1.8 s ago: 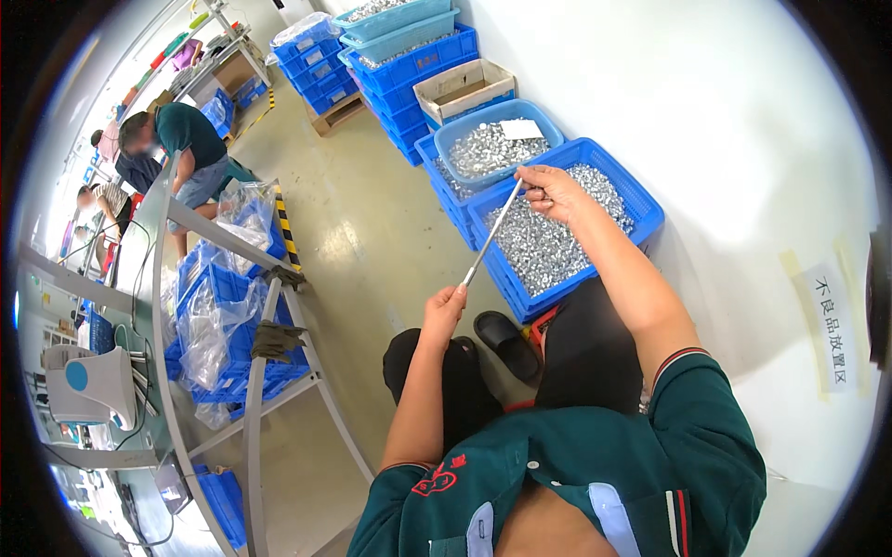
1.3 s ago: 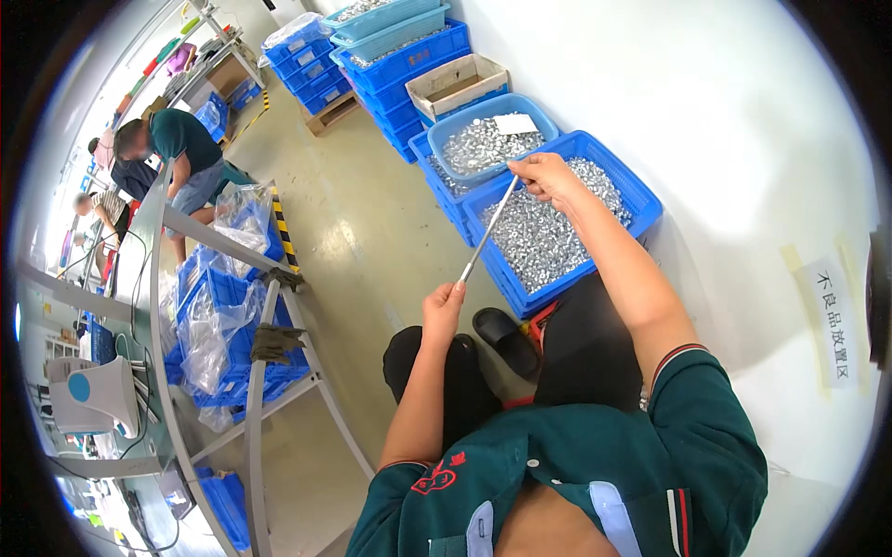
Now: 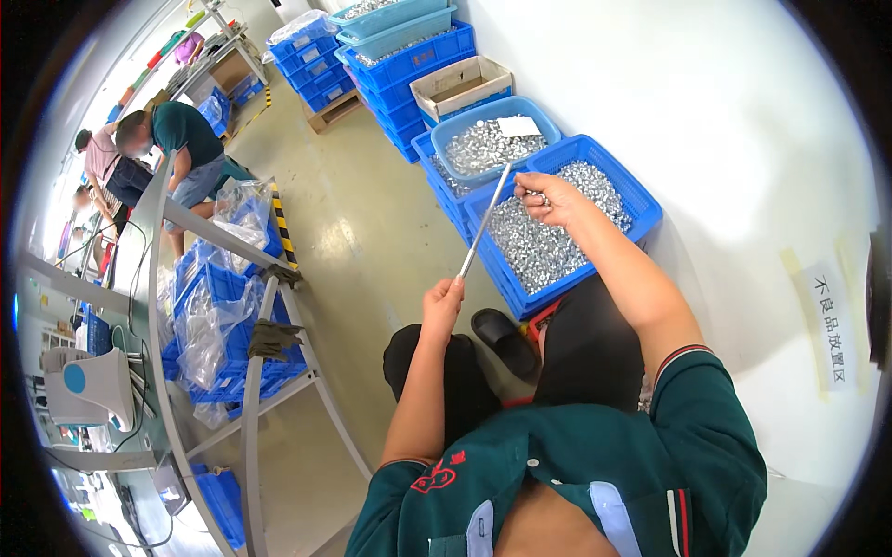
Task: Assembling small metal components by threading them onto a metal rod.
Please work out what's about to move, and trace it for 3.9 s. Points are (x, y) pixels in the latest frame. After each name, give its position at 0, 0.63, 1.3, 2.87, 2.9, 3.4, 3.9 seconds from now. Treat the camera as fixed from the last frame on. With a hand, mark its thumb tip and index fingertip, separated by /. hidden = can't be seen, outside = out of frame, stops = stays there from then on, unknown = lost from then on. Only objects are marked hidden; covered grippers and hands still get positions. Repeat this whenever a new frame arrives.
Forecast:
long metal rod: (485, 221) (487, 231) (481, 216) (492, 223) (490, 221) (467, 224) (475, 227)
handful of small metal parts: (537, 199) (532, 192) (532, 205) (534, 191) (532, 189) (521, 181) (519, 189)
right hand: (520, 178)/(521, 184) (513, 175)/(516, 181) (518, 188)/(511, 190) (519, 165)/(514, 173) (520, 165)/(512, 174) (509, 166)/(500, 163) (506, 175)/(499, 170)

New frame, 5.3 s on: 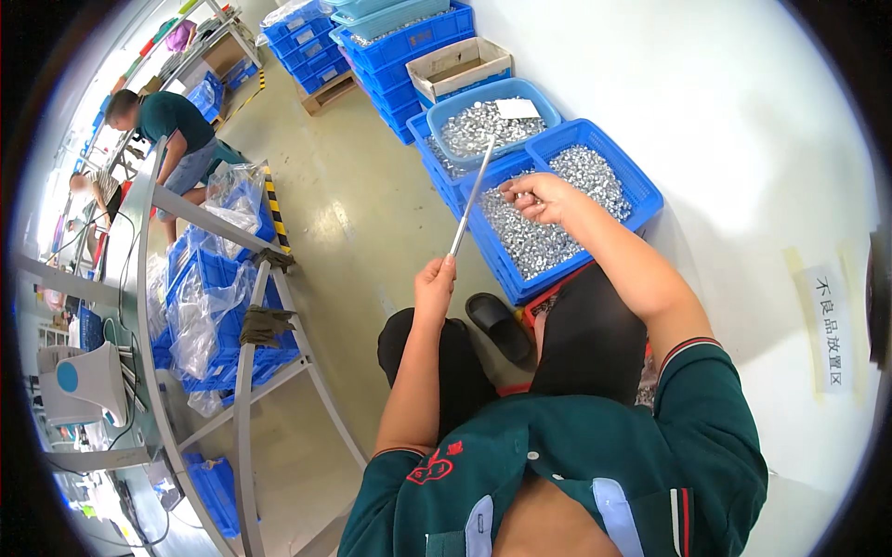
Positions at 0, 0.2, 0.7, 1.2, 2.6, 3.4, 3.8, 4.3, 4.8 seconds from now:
long metal rod: (472, 198) (473, 198) (483, 202) (493, 208) (477, 196) (489, 210) (495, 212) (481, 204) (485, 207)
handful of small metal parts: (525, 199) (524, 195) (538, 183) (544, 176) (530, 189) (538, 174) (535, 181) (530, 189) (536, 179)
right hand: (511, 189)/(505, 190) (518, 181)/(511, 186) (525, 163)/(519, 167) (531, 151)/(526, 157) (514, 174)/(508, 177) (525, 149)/(517, 151) (510, 171)/(515, 176) (516, 172)/(509, 178) (526, 157)/(518, 163)

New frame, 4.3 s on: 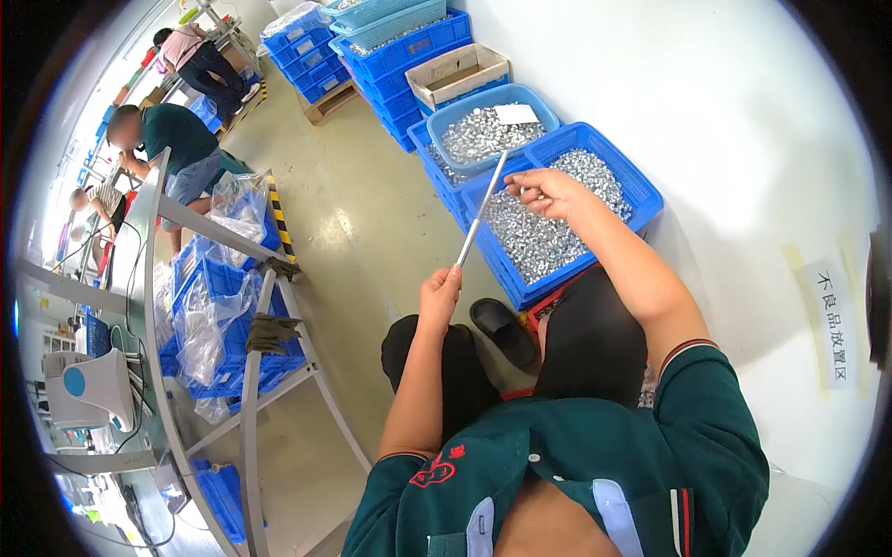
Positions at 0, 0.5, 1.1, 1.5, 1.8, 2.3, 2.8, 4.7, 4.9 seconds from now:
long metal rod: (482, 209) (487, 212) (495, 221) (483, 206) (486, 210) (491, 216) (496, 221) hidden (492, 214)
handful of small metal parts: (531, 194) (536, 183) (543, 180) (525, 207) (536, 184) (542, 175) (550, 178) (538, 177) (535, 175)
right hand: (516, 177)/(510, 183) (525, 162)/(518, 167) (523, 161)/(527, 163) (505, 202)/(495, 203) (522, 163)/(518, 170) (533, 154)/(524, 158) (530, 167)/(524, 163) (528, 145)/(520, 156) (526, 145)/(519, 158)

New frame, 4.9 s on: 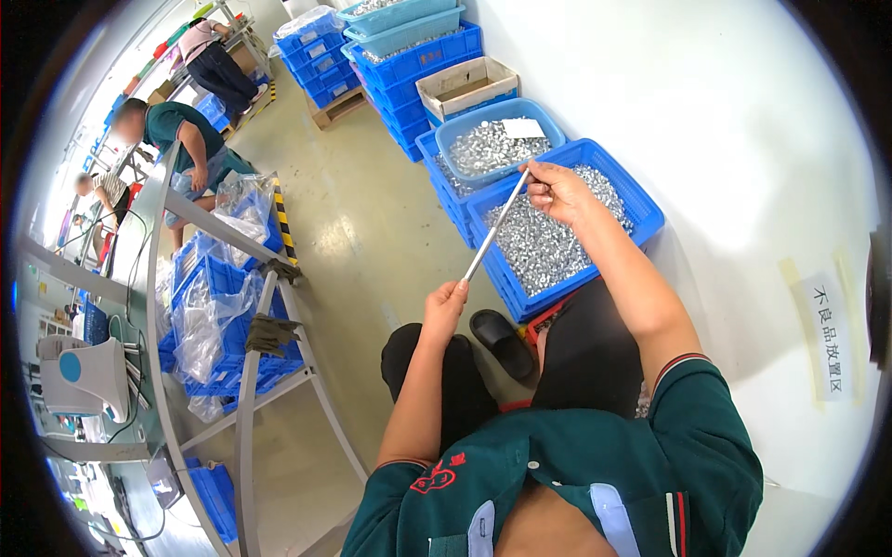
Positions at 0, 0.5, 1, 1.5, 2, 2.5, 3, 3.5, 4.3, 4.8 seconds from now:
handful of small metal parts: (541, 189) (538, 197) (536, 203) (538, 202) (547, 192) (553, 188) (530, 216) (544, 188) (541, 195) (532, 205)
right hand: (532, 159)/(525, 171) (499, 195)/(504, 205) (530, 196)/(523, 187) (529, 186)/(523, 188) (539, 165)/(532, 174) (534, 173)/(536, 188) (516, 210)/(510, 213) (539, 165)/(530, 171) (527, 167)/(518, 183) (522, 189)/(514, 192)

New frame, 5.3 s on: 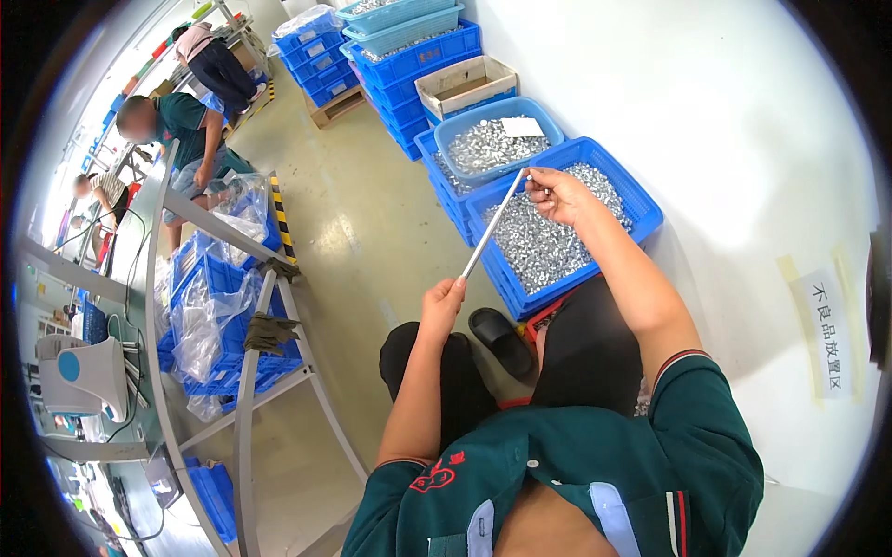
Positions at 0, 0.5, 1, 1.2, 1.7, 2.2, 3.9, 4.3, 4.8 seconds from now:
handful of small metal parts: (542, 192) (541, 186) (534, 191) (522, 220) (539, 177) (537, 178) (539, 174) (536, 176) hidden
right hand: (532, 169)/(524, 175) (532, 166)/(524, 167) (522, 178)/(519, 178) (506, 217)/(503, 219) (537, 165)/(532, 178) (536, 161)/(533, 173) (540, 164)/(533, 170) (537, 161)/(530, 175) (500, 213)/(500, 217)

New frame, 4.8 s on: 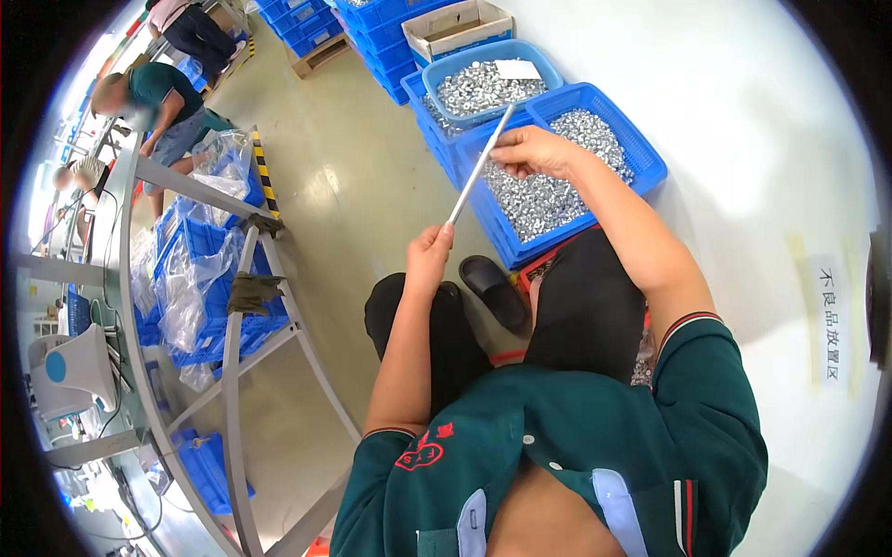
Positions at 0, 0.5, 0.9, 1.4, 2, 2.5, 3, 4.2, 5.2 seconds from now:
handful of small metal parts: hidden hidden (515, 212) (540, 182) (544, 160) (552, 134) (547, 136) (556, 136) (555, 141)
right hand: (495, 156)/(494, 161) (520, 215)/(518, 193) (511, 218)/(514, 207) (538, 165)/(532, 173) (535, 141)/(528, 147) (543, 113)/(534, 116) (536, 108)/(529, 113) (546, 109)/(532, 117) (543, 123)/(536, 128)

